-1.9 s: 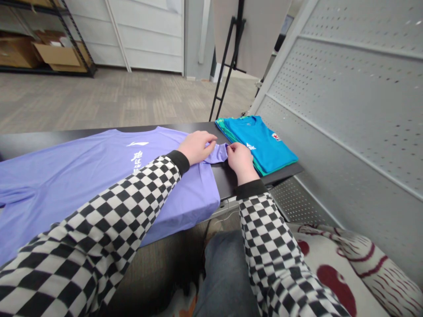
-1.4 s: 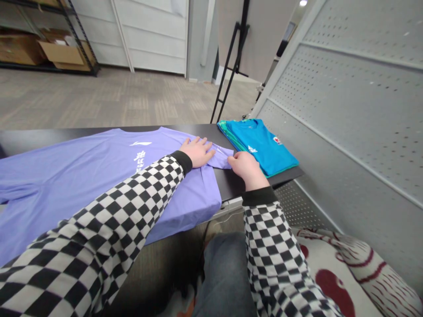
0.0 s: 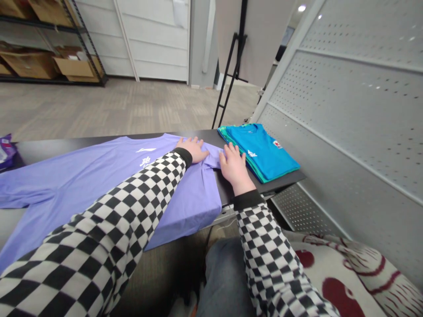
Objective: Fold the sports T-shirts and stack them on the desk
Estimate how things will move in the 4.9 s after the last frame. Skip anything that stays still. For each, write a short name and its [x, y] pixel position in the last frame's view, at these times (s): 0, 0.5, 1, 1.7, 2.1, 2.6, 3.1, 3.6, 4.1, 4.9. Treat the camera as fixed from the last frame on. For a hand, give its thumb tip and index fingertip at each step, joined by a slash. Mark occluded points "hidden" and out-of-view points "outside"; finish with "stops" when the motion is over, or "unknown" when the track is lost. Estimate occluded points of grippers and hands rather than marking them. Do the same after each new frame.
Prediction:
lavender sports T-shirt: [132, 171] [137, 172] [155, 188] [150, 195] [139, 190] [140, 191] [146, 185] [142, 188] [147, 186] [151, 190]
left hand: [210, 152]/[203, 140] [208, 151]/[201, 140] [142, 173]/[151, 159] [17, 181]/[20, 184] outside/[1, 176] outside outside outside [29, 185]/[46, 172] [45, 185]/[63, 169]
right hand: [221, 154]/[223, 146] [202, 166]/[212, 154] [203, 166]/[214, 154] [76, 180]/[72, 168] outside outside/[12, 193] outside/[23, 188] outside/[16, 220] [2, 229]/[19, 194] [190, 150]/[194, 143]

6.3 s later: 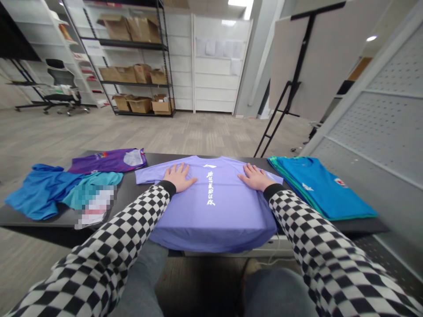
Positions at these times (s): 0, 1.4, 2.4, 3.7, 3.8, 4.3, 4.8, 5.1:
lavender sports T-shirt: [211, 197] [210, 199] [200, 198] [217, 197] [219, 199] [215, 204] [216, 198] [215, 198]
left hand: [196, 178]/[189, 166] [205, 166]/[197, 156] [285, 259]/[288, 226] [153, 179]/[160, 173] [154, 178]/[161, 173] [158, 178]/[161, 172] stops
right hand: [239, 174]/[244, 166] [224, 164]/[226, 159] [245, 173]/[243, 165] [247, 172]/[245, 166] [247, 172]/[246, 166] [172, 196]/[171, 184] [156, 217]/[163, 195] [152, 216]/[159, 194]

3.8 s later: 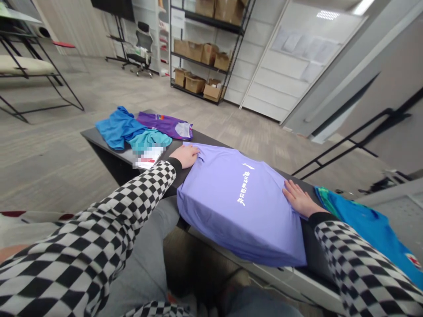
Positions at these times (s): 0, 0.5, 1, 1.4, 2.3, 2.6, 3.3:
lavender sports T-shirt: [240, 201] [239, 203] [243, 199] [242, 199] [235, 195] [233, 195] [238, 195]
left hand: [196, 155]/[201, 153] [199, 156]/[202, 152] [200, 155]/[203, 152] [200, 155]/[203, 152] [199, 156]/[200, 151] [191, 151]/[195, 147] [185, 209]/[184, 209]
right hand: [285, 189]/[284, 183] [209, 177]/[210, 166] [190, 189]/[199, 172] [187, 186]/[197, 170] [226, 253]/[221, 254] [233, 270]/[231, 272] [187, 283]/[186, 279]

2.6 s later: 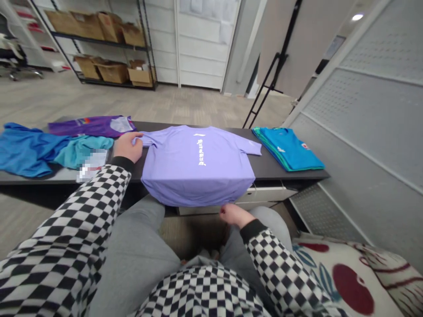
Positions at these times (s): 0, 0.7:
left hand: [140, 140]/[143, 136] [165, 196]/[165, 198]
right hand: [220, 214]/[220, 216] [194, 245]/[193, 244]

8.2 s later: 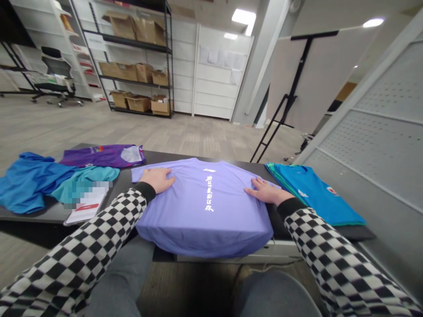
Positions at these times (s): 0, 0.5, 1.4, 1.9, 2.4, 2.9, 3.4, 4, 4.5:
left hand: [175, 175]/[173, 170] [198, 171]/[193, 161] [208, 167]/[201, 157] [207, 168]/[203, 158] [207, 169]/[203, 160] [207, 169]/[203, 160] [207, 169]/[202, 160] [228, 176]/[225, 165] [252, 279]/[268, 264]
right hand: [245, 186]/[251, 177] [228, 173]/[231, 166] [216, 168]/[218, 161] [221, 165]/[220, 154] [220, 170]/[223, 162] [224, 169]/[226, 161] [230, 168]/[229, 163] [234, 168]/[233, 162] [233, 167]/[232, 162]

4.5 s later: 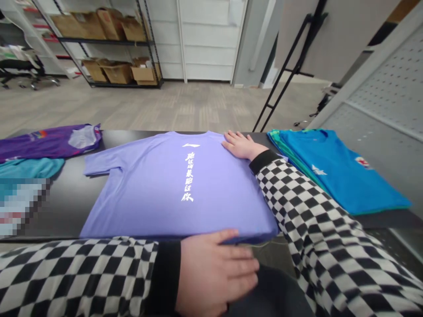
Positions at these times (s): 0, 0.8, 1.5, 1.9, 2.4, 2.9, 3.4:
left hand: [233, 303]/[259, 278] [148, 197]/[154, 167] [177, 166]/[174, 147] [135, 151]/[133, 142] [145, 145]/[144, 136] [185, 150]/[180, 137] [214, 149]/[213, 137]
right hand: [223, 142]/[224, 134] [224, 141]/[226, 134] [224, 141]/[224, 134] [223, 142]/[223, 134] [223, 142]/[222, 134] [213, 152]/[212, 139] [212, 153]/[214, 138]

